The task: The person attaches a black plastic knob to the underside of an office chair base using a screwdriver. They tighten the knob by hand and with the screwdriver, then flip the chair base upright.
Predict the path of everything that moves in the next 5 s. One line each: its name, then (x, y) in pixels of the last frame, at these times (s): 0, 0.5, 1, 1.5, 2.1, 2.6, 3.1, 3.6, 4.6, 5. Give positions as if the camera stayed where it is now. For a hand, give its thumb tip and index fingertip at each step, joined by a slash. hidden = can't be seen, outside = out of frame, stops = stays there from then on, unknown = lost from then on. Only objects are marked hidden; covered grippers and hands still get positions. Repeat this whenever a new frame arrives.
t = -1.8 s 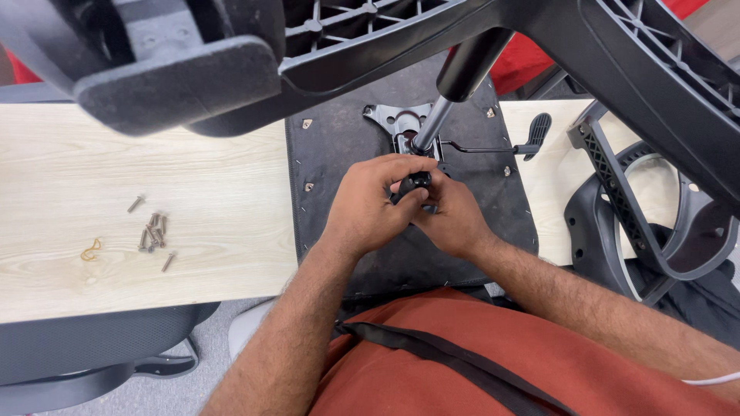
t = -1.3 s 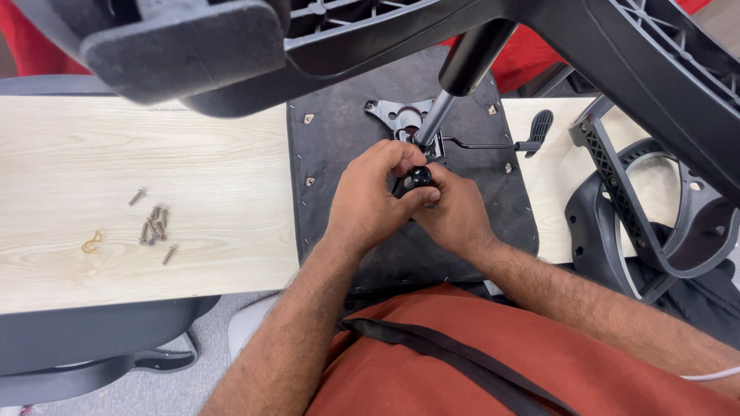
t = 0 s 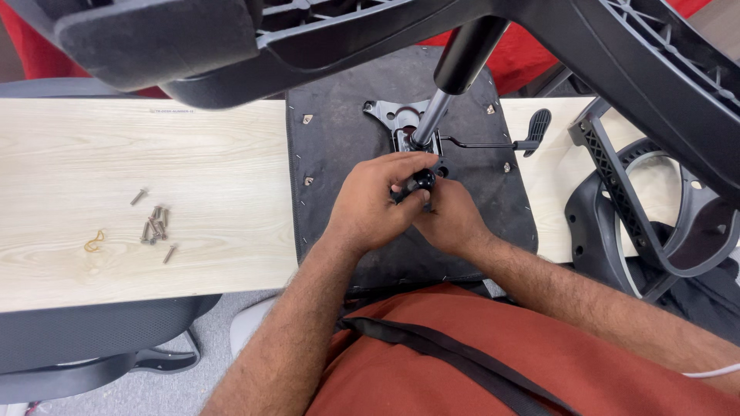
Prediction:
left hand: (423, 194)/(436, 154) (433, 196)/(413, 178) (422, 192)/(436, 158) (434, 198)/(415, 168) (429, 189)/(427, 162) (433, 194)/(420, 149) (428, 196)/(421, 172) (433, 192)/(425, 141) (431, 190)/(435, 141) (428, 194)/(424, 167)
right hand: (404, 203)/(403, 196) (404, 204)/(401, 189) (404, 201)/(396, 192) (404, 201)/(406, 193) (400, 204)/(401, 176) (410, 204)/(400, 188) (400, 204)/(401, 166) (410, 194)/(406, 176) (413, 200)/(411, 190) (408, 201)/(414, 184)

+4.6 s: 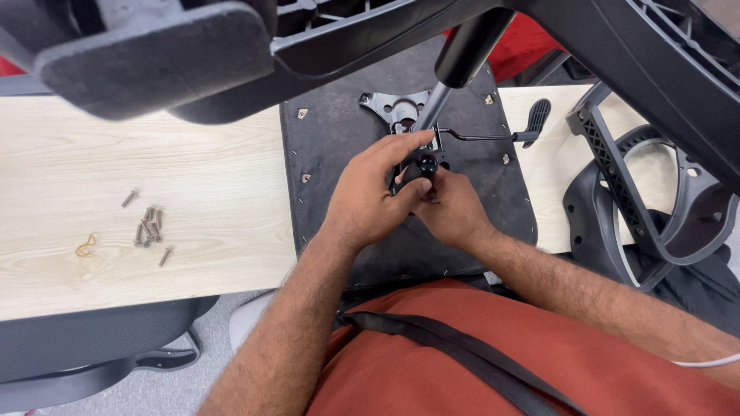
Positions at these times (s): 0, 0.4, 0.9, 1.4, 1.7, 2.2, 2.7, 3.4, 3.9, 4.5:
screwdriver with glossy black handle: (422, 170) (416, 175) (418, 180) (411, 183) (408, 178) (409, 173) (406, 179) (416, 173) (418, 179) (413, 179)
left hand: (428, 186)/(431, 136) (425, 190)/(421, 162) (392, 206)/(396, 151) (403, 204)/(403, 186) (404, 204)/(397, 179) (401, 200)/(397, 179) (379, 201)/(398, 153) (413, 202)/(402, 170) (404, 200)/(404, 177) (404, 204)/(402, 164)
right hand: (409, 195)/(407, 185) (404, 197)/(410, 179) (406, 197)/(404, 168) (389, 203)/(404, 162) (397, 194)/(399, 161) (403, 191)/(400, 152) (422, 183)/(402, 166) (407, 183)/(414, 160) (408, 197)/(407, 162) (419, 191)/(402, 165)

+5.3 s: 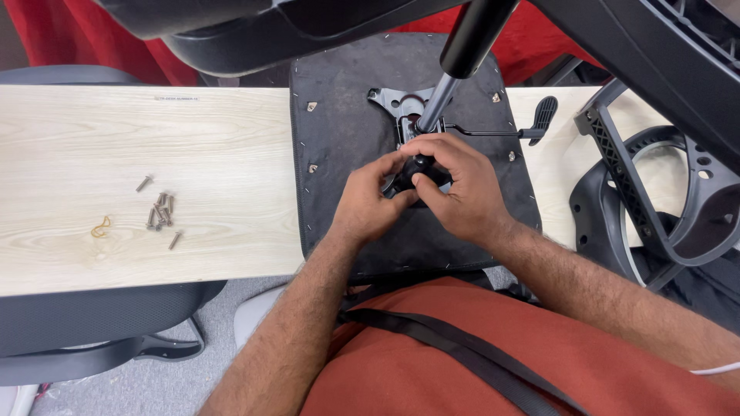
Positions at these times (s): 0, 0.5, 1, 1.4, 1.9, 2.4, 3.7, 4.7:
screwdriver with glossy black handle: (415, 166) (412, 172) (417, 174) (423, 173) (396, 152) (414, 155) (417, 160) (412, 163)
left hand: (418, 193)/(410, 157) (409, 187)/(401, 170) (408, 195)/(408, 163) (411, 190)/(411, 168) (408, 187)/(406, 172) (409, 183)/(406, 167) (408, 184)/(408, 160) (403, 184)/(402, 166)
right hand: (418, 179)/(405, 153) (401, 187)/(407, 151) (420, 187)/(403, 159) (403, 178)/(402, 163) (366, 156)/(368, 152) (397, 162)/(407, 122) (408, 175)/(410, 131) (398, 178)/(411, 144)

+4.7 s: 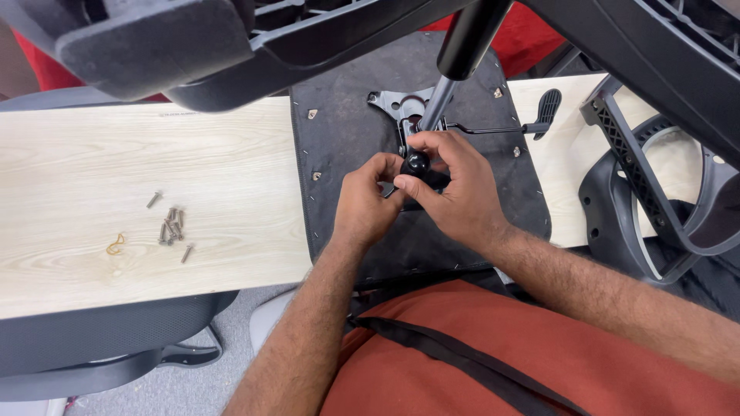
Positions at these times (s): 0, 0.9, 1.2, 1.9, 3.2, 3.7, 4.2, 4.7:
right hand: (400, 181)/(411, 147) (401, 186)/(408, 152) (415, 182)/(407, 146) (404, 185)/(406, 151) (423, 182)/(406, 145) (405, 183)/(405, 146) stops

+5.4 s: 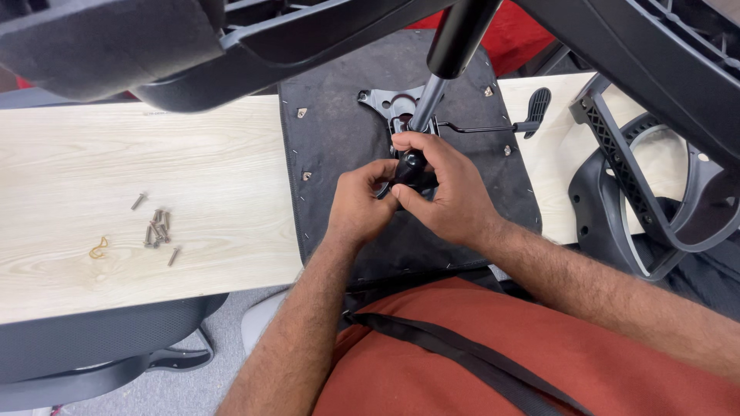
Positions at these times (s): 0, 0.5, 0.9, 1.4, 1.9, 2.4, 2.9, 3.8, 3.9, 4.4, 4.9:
right hand: (400, 188)/(396, 140) (408, 186)/(395, 149) (400, 191)/(396, 145) (397, 185)/(396, 155) (397, 182)/(396, 152) (393, 186)/(398, 144) (400, 181)/(396, 145) (402, 181)/(399, 138) (405, 180)/(397, 136) (399, 182)/(401, 136) (394, 186)/(397, 143)

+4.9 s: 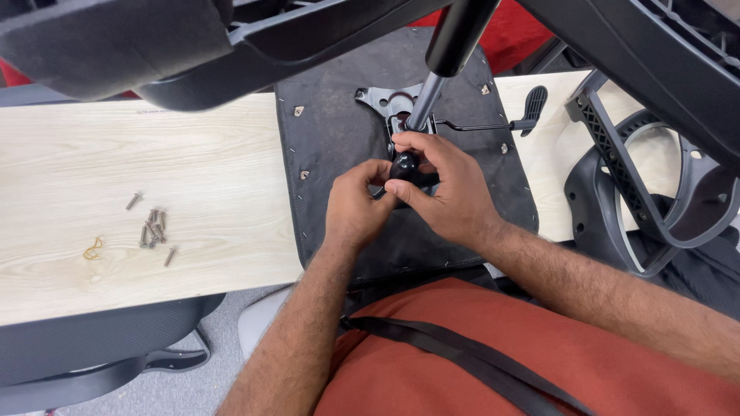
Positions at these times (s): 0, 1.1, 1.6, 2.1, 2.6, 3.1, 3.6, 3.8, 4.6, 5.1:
screwdriver with glossy black handle: (404, 168) (417, 167) (428, 164) (428, 165) (435, 172) (431, 173) (429, 171) (436, 173) (450, 176) (455, 167)
left hand: (397, 187)/(396, 171) (405, 204)/(397, 177) (376, 214)/(380, 206) (373, 211)/(370, 210) (375, 208)/(365, 208) (380, 212)/(378, 210) (382, 211)/(381, 207) (382, 209)/(380, 206) (380, 203)/(378, 197) (381, 199)/(365, 193)
right hand: (392, 185)/(395, 141) (403, 179)/(406, 144) (407, 179)/(422, 144) (408, 180)/(421, 148) (416, 184)/(430, 153) (409, 187)/(423, 154) (411, 185)/(422, 151) (416, 189)/(429, 152) (431, 192)/(442, 152) (434, 183)/(445, 146)

